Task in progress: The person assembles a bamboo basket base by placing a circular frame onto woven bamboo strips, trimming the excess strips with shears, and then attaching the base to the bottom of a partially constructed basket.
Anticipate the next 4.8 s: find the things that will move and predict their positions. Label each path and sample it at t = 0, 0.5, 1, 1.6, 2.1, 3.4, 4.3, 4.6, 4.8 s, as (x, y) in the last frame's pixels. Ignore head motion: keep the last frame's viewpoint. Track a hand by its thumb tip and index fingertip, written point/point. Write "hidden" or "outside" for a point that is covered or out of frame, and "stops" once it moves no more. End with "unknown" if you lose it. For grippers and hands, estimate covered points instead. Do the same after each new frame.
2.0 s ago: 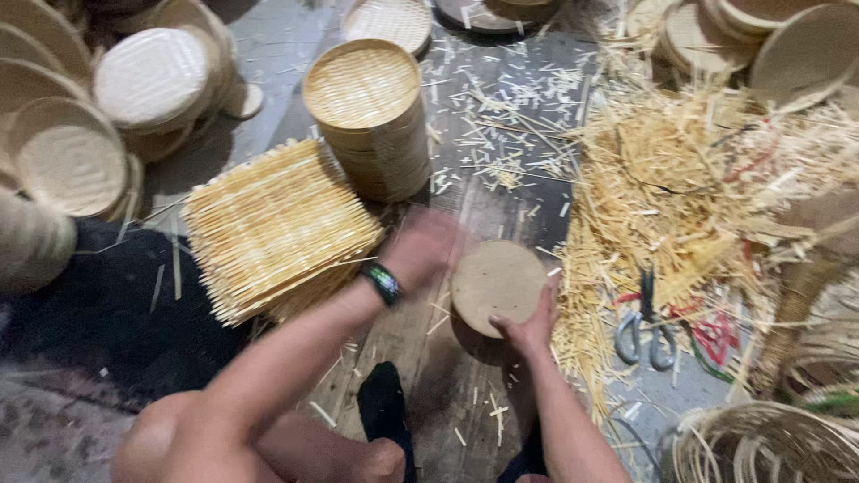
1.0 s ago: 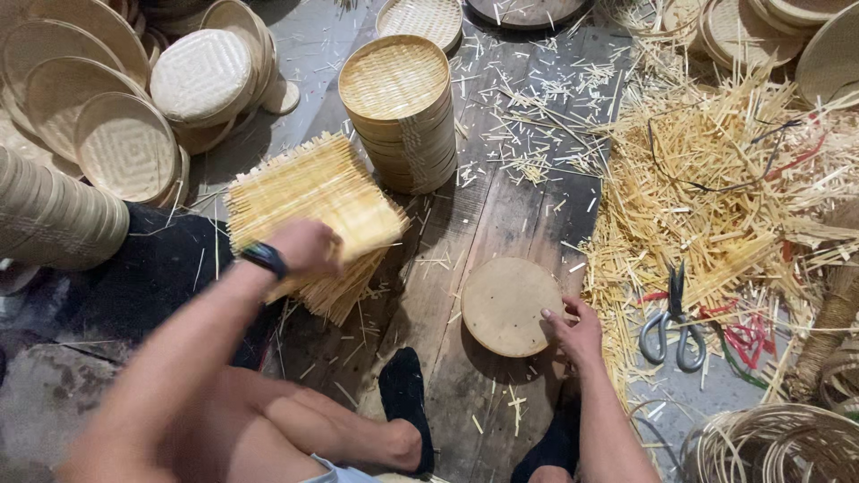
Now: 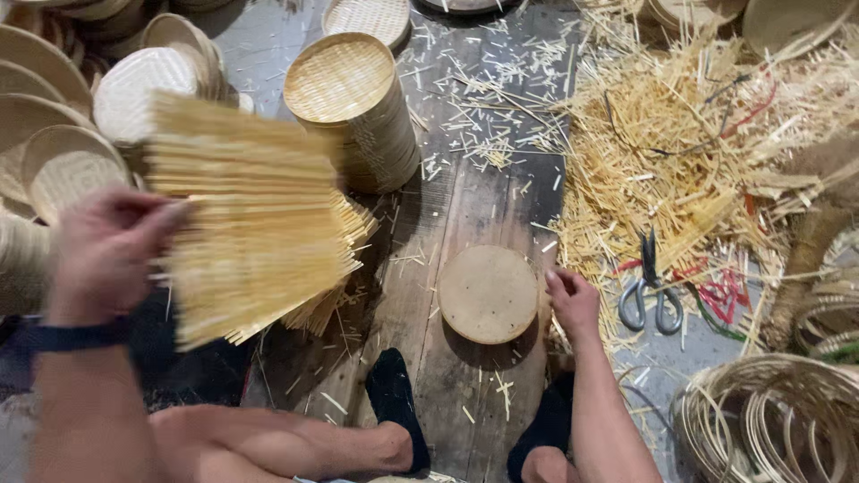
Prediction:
woven bamboo mat: (248, 221) (486, 291) (487, 293) stops
thin bamboo hoop: hidden hidden hidden (664, 347) (549, 266) (489, 299) (487, 305) (485, 307) (481, 309)
left hand: (186, 210)/(179, 209) (438, 280)/(424, 263) (439, 290)/(425, 285) (498, 260)/(489, 249) (468, 237)/(480, 236) (440, 281)/(435, 276) (438, 290)/(432, 286) stops
right hand: (550, 274)/(552, 270) (531, 303)/(536, 297) (548, 303)/(567, 298) (660, 292)/(655, 281) (655, 256)/(617, 259) (540, 298)/(546, 291) (539, 305)/(547, 300) stops

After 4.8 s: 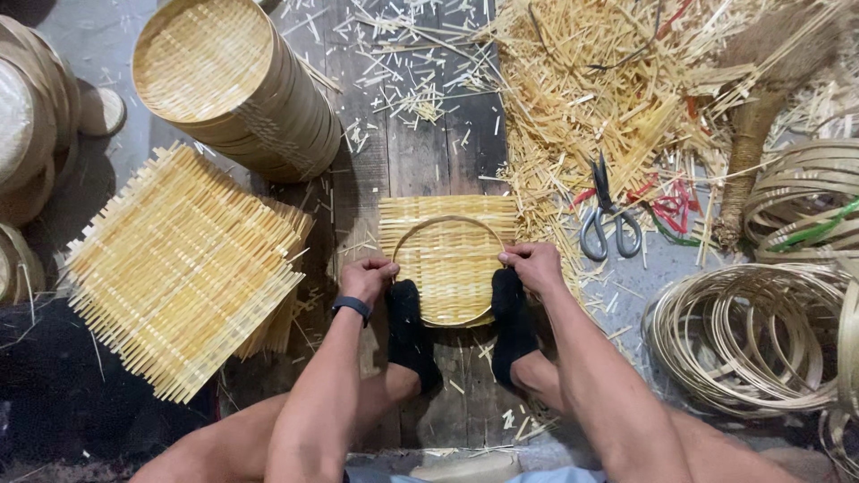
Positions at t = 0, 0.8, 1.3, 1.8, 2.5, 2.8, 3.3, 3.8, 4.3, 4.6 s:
round wooden mold: hidden hidden hidden (495, 257) (476, 228) (487, 233) (495, 249) (494, 254) stops
woven bamboo mat: (448, 260) (466, 247) (458, 273) (488, 223) (475, 234) (484, 236) (496, 252) (492, 257) stops
thin bamboo hoop: (448, 271) (463, 259) (458, 272) (490, 238) hidden hidden hidden hidden hidden hidden
metal shears: (607, 212) (607, 212) (607, 212) (607, 212) (595, 221) (599, 252) (542, 240) (553, 238) stops
left hand: (396, 266)/(391, 264) (446, 208)/(445, 207) (444, 208)/(436, 219) (470, 235)/(459, 223) (498, 240)/(438, 197) (498, 254)/(466, 194) (510, 272)/(484, 213) (502, 279)/(496, 216) (511, 270)/(476, 214) (496, 280)/(478, 215)
right hand: (502, 257)/(509, 250) (434, 301)/(436, 263) (464, 202)/(475, 221) (640, 215)/(659, 228) (586, 254)/(604, 245) (578, 275)/(583, 278) (552, 255)/(572, 247) (556, 245)/(571, 241) (557, 248)/(575, 236) (556, 243)/(571, 242)

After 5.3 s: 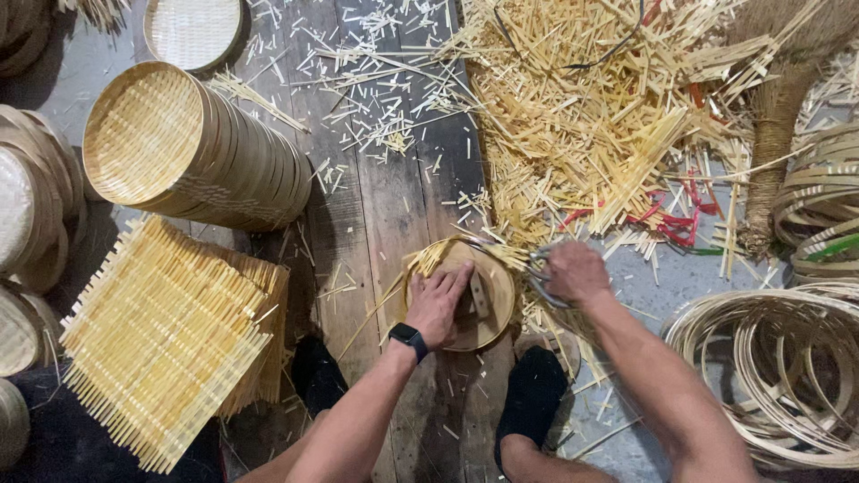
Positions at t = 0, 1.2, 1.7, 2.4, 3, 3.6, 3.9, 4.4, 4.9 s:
round wooden mold: (462, 295) (459, 301) (457, 293) (458, 303) (455, 309) (466, 315) (469, 316) (464, 319) (466, 286)
woven bamboo mat: (460, 295) (458, 301) (457, 294) (458, 304) (455, 309) (466, 317) (469, 318) (464, 320) (466, 288)
thin bamboo hoop: hidden hidden hidden (458, 304) (455, 309) (466, 317) (469, 318) (464, 319) (466, 288)
metal shears: (528, 267) (522, 264) (524, 264) (520, 263) (541, 252) (595, 241) stops
left hand: (465, 328)/(467, 256) (478, 334)/(490, 303) (472, 323)/(440, 264) (451, 334)/(467, 271) (451, 334)/(474, 278) (452, 255)/(446, 254) (458, 260)/(452, 259) (417, 305)/(410, 301) (436, 327)/(438, 322)
right hand: (538, 269)/(562, 267) (547, 267)/(560, 265) (549, 267)/(560, 266) (548, 268)/(557, 262) (559, 259)/(572, 262) (505, 285)/(509, 279) (506, 284)/(511, 281) (513, 316)/(517, 314) (508, 316)/(507, 323)

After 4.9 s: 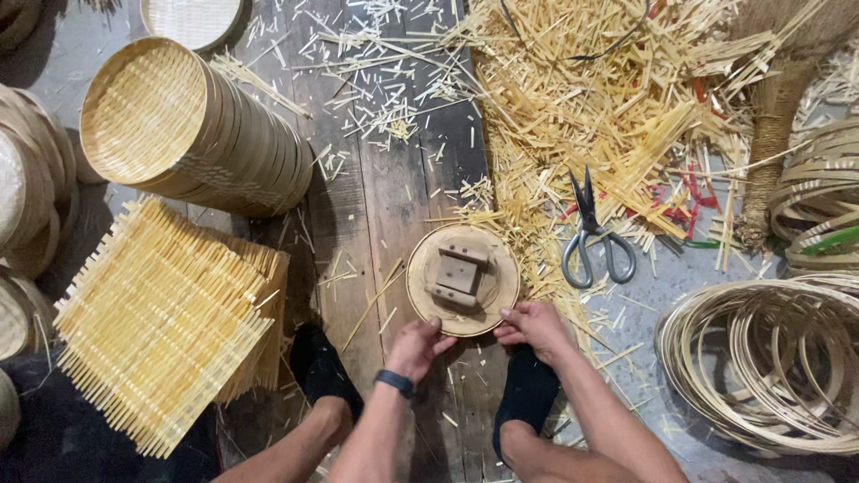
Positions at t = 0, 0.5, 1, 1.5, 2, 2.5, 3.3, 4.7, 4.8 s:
round wooden mold: (463, 279) (457, 289) (475, 287) (502, 299) (492, 310) (469, 302) (437, 291) stops
woven bamboo mat: (463, 280) (457, 290) (461, 270) (404, 279) (380, 272) (439, 278) (305, 123) (143, 111) (141, 107)
thin bamboo hoop: (463, 280) (457, 290) (463, 270) (404, 279) (380, 272) (439, 278) (305, 123) (143, 111) (141, 107)
left hand: (432, 319)/(434, 314) (419, 309)/(420, 307) (438, 292)/(437, 267) (345, 250)/(361, 259) (311, 235)/(325, 241) (392, 227)/(395, 235) (304, 215)/(319, 198) (180, 186)/(176, 143) (194, 204)/(153, 154)
right hand: (505, 310)/(504, 316) (495, 309)/(517, 289) (479, 285)/(483, 273) (539, 285)/(510, 275) (548, 284)/(532, 274) (504, 294)/(503, 282) (510, 331)/(510, 324) (507, 336)/(510, 332) (508, 336)/(510, 331)

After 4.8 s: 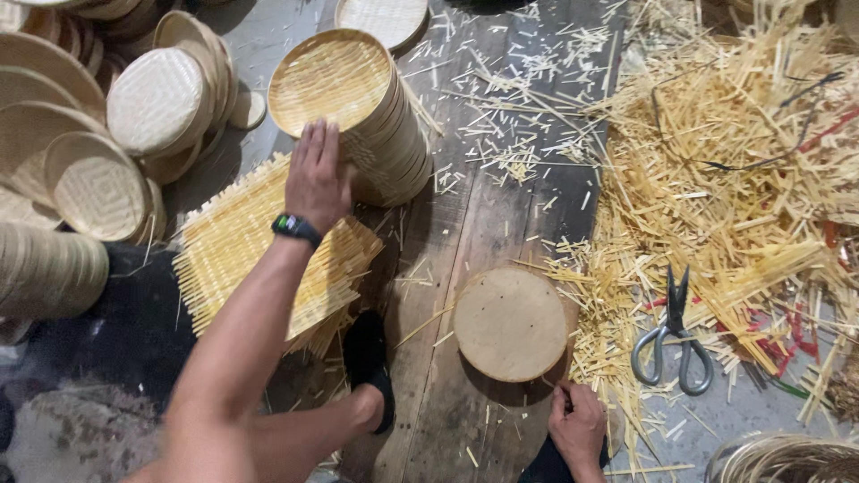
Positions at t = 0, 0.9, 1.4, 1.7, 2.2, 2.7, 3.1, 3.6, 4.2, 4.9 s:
woven bamboo mat: (266, 255) (508, 320) (515, 318) (517, 316) (524, 317) (521, 306) stops
thin bamboo hoop: hidden hidden hidden hidden hidden outside outside outside (624, 333) (533, 283)
thin pale bamboo hoop: hidden hidden hidden hidden hidden hidden outside (776, 420) (757, 433) (759, 373)
left hand: (340, 172)/(333, 121) (494, 376)/(521, 353) (461, 304)/(455, 299) (464, 307)/(451, 304) (468, 290)/(430, 267) (499, 274)/(479, 247) (585, 351)/(578, 323) (552, 333)/(548, 310) (524, 261)/(548, 270) (464, 255)/(468, 253)
right hand: (558, 391)/(561, 387) (597, 347)/(577, 339) (565, 335)/(576, 322) (622, 360)/(650, 345) outside outside outside outside (780, 298)/(732, 320) (613, 304)/(617, 290)

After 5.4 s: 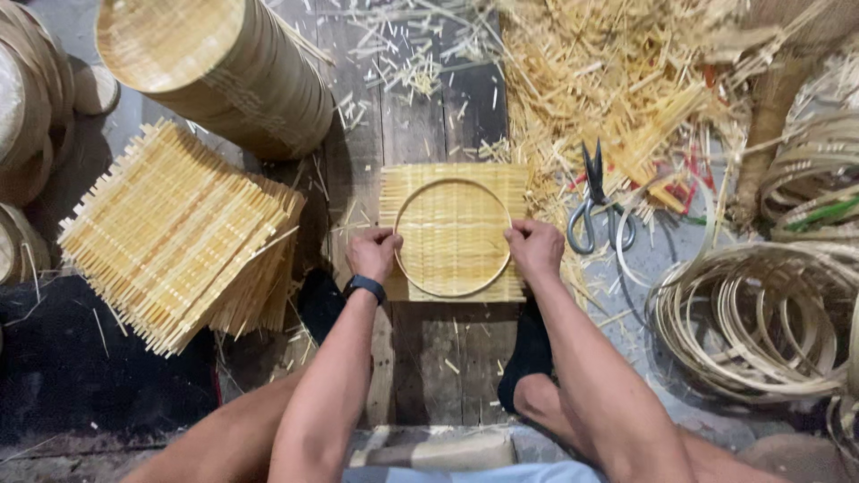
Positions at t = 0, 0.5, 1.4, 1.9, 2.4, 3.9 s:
woven bamboo mat: (454, 232) (454, 232) (454, 228) (472, 221) (456, 242) (464, 228)
thin pale bamboo hoop: (666, 229) (666, 229) (666, 229) (666, 229) (666, 229) (644, 220)
left hand: (396, 236)/(391, 230) (400, 233)/(392, 233) (414, 216)/(404, 195) (455, 178)/(455, 180) (448, 177)/(445, 186) (475, 255)/(438, 195)
right hand: (509, 232)/(513, 224) (512, 236)/(518, 229) (458, 265)/(478, 223) (435, 280)/(440, 235) (473, 175)/(474, 208) (598, 241)/(623, 215)

